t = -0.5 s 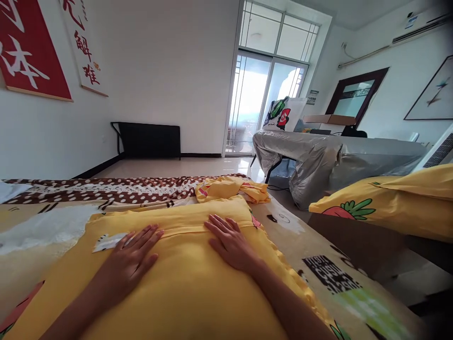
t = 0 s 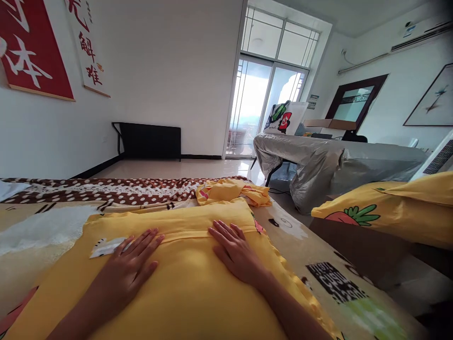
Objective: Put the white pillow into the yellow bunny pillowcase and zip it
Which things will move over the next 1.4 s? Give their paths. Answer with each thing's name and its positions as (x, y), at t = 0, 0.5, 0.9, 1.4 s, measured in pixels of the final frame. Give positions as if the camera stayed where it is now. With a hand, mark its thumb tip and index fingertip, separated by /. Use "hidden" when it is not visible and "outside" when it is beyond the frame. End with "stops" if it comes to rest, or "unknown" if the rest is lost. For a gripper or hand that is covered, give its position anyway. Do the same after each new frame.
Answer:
left hand: (154, 264)/(164, 237) (154, 264)/(164, 238) (154, 265)/(164, 237) (143, 268)/(163, 239)

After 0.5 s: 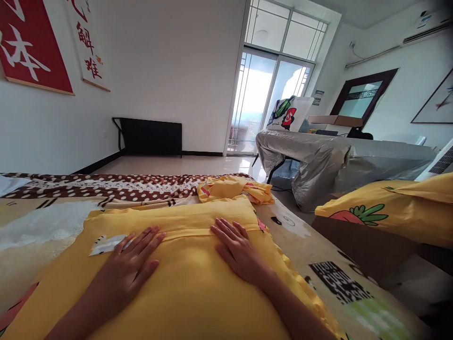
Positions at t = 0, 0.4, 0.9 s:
left hand: (155, 262)/(165, 236) (155, 263)/(165, 235) (144, 265)/(164, 236)

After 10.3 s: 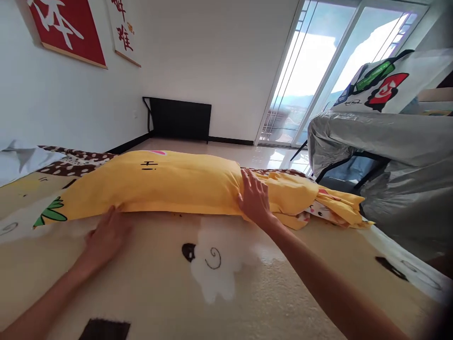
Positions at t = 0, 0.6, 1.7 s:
stuffed yellow pillow: (159, 185) (171, 173) (156, 176)
right hand: (231, 196)/(235, 176) (177, 179)/(170, 171) (207, 183)/(206, 179)

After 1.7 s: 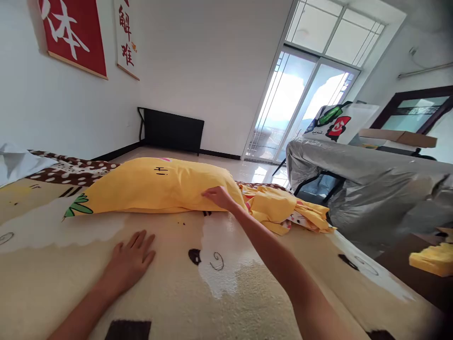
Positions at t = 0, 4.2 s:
stuffed yellow pillow: (163, 186) (193, 192)
yellow bunny pillowcase: (280, 206) (236, 311)
left hand: (150, 251)/(152, 236) (242, 297)/(228, 295)
right hand: (210, 194)/(207, 190) outside/(390, 331)

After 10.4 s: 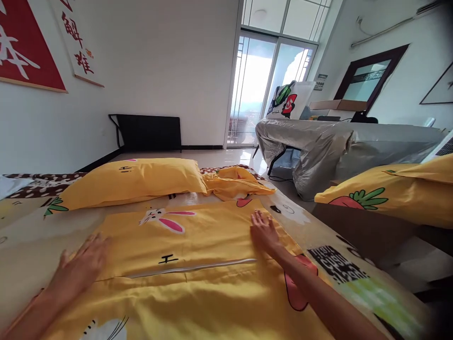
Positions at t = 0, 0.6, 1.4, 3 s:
yellow bunny pillowcase: (191, 269) (190, 264) (183, 273) (189, 290)
left hand: (103, 254)/(116, 240) (125, 225)/(125, 219) (111, 233)/(113, 227) outside/(140, 304)
right hand: (251, 228)/(249, 217) (253, 213)/(252, 205) (253, 220)/(253, 211) (271, 312)/(260, 289)

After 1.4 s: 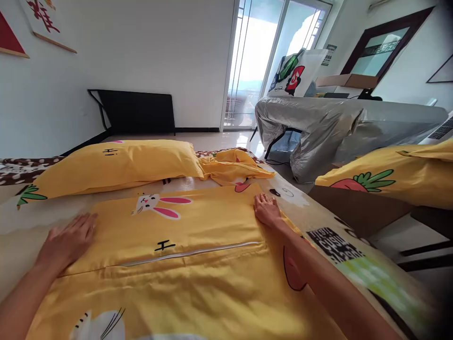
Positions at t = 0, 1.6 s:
yellow bunny pillowcase: (180, 260) (186, 279)
left hand: (98, 223)/(101, 216) (98, 339)/(132, 299)
right hand: (252, 204)/(251, 195) (271, 294)/(260, 272)

